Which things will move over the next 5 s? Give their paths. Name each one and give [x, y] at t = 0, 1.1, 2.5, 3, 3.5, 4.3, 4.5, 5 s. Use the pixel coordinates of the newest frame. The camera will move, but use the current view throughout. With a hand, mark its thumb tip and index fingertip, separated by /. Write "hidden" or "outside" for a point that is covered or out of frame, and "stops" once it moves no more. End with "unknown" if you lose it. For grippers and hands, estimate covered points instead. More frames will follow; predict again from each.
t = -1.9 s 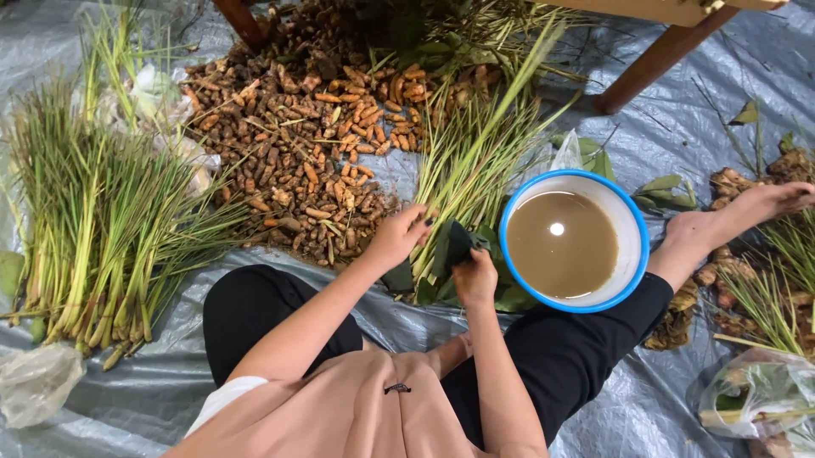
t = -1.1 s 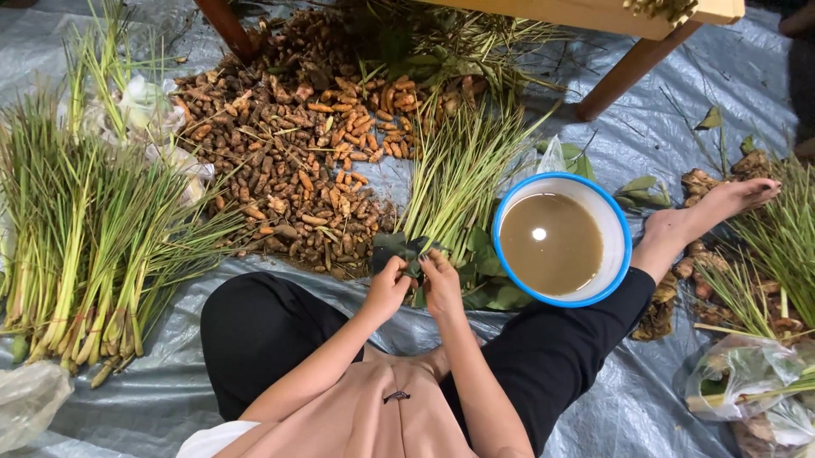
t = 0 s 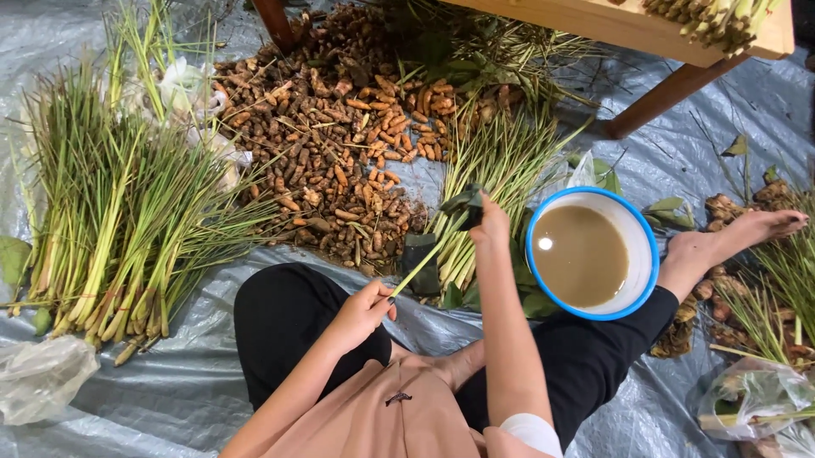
dark green wiping cloth: [465, 206] [464, 210] hidden hidden hidden [443, 269] [447, 237] [425, 244]
lemongrass stalk with forked leaves: [461, 219] [463, 239] [442, 131] [387, 162] [424, 159] [409, 159] [452, 164] [461, 189]
left hand: [389, 301]/[394, 298] [434, 269]/[438, 268] [403, 241]/[403, 224] [411, 232]/[418, 235] [432, 259]/[439, 239] [418, 251]/[415, 233] [420, 254]/[421, 242] [417, 273]/[419, 268]
right hand: [486, 189]/[483, 193] [494, 207]/[489, 199] [433, 247]/[435, 242] [425, 277]/[425, 267] [435, 278]/[433, 276] [468, 268]/[452, 264] [443, 264]/[441, 249] [452, 235]/[445, 232]

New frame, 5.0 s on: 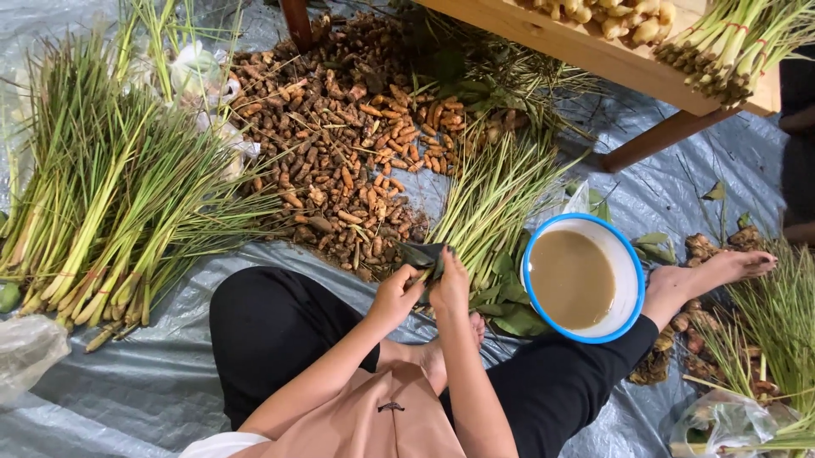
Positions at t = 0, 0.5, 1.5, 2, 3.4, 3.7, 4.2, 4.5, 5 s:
dark green wiping cloth: [425, 257] [472, 216] [481, 245] [489, 220] [422, 277] [424, 298] hidden hidden hidden
lemongrass stalk with forked leaves: [469, 207] [470, 236] [455, 199] [493, 217] [398, 160] [375, 169] [456, 155] [401, 145] [437, 153]
left hand: [422, 285]/[424, 281] [408, 300]/[411, 296] [386, 286]/[399, 269] [414, 291]/[425, 277] [419, 227]/[426, 243] [393, 206]/[403, 223] [438, 259]/[448, 247] [439, 256]/[437, 248] [451, 255]/[444, 254]
right hand: [452, 250]/[446, 246] [506, 208]/[493, 207] [492, 258]/[495, 249] [497, 239]/[504, 222] [427, 280]/[421, 267] [425, 306]/[420, 290] [444, 283]/[435, 274] [454, 272]/[446, 274] [447, 301]/[460, 276]

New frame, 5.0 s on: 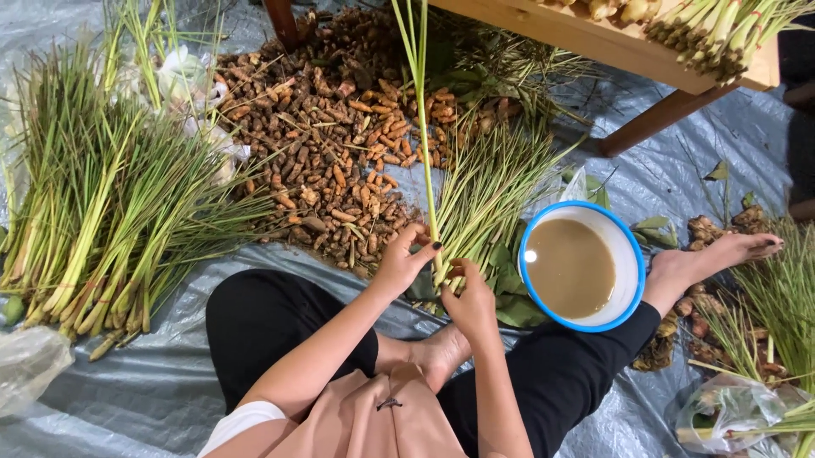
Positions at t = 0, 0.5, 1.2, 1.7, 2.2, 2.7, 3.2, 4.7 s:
dark green wiping cloth: hidden [481, 269] [667, 125] [633, 166] [504, 256] [517, 288] [512, 283] [454, 225]
lemongrass stalk with forked leaves: [424, 142] [515, 118] [770, 19] hidden hidden hidden hidden hidden
left hand: [442, 244]/[436, 243] [442, 257]/[441, 228] [371, 250]/[367, 234] [371, 248]/[368, 235] [372, 254]/[372, 241] [439, 274]/[438, 263] [437, 259]/[433, 256] [403, 292]/[408, 290]
right hand: [441, 290]/[453, 265] [504, 255]/[494, 256] [733, 85]/[713, 91] [644, 133]/[666, 127] [529, 255]/[520, 244] [549, 283]/[530, 276] [541, 285]/[528, 277] [471, 219]/[469, 222]

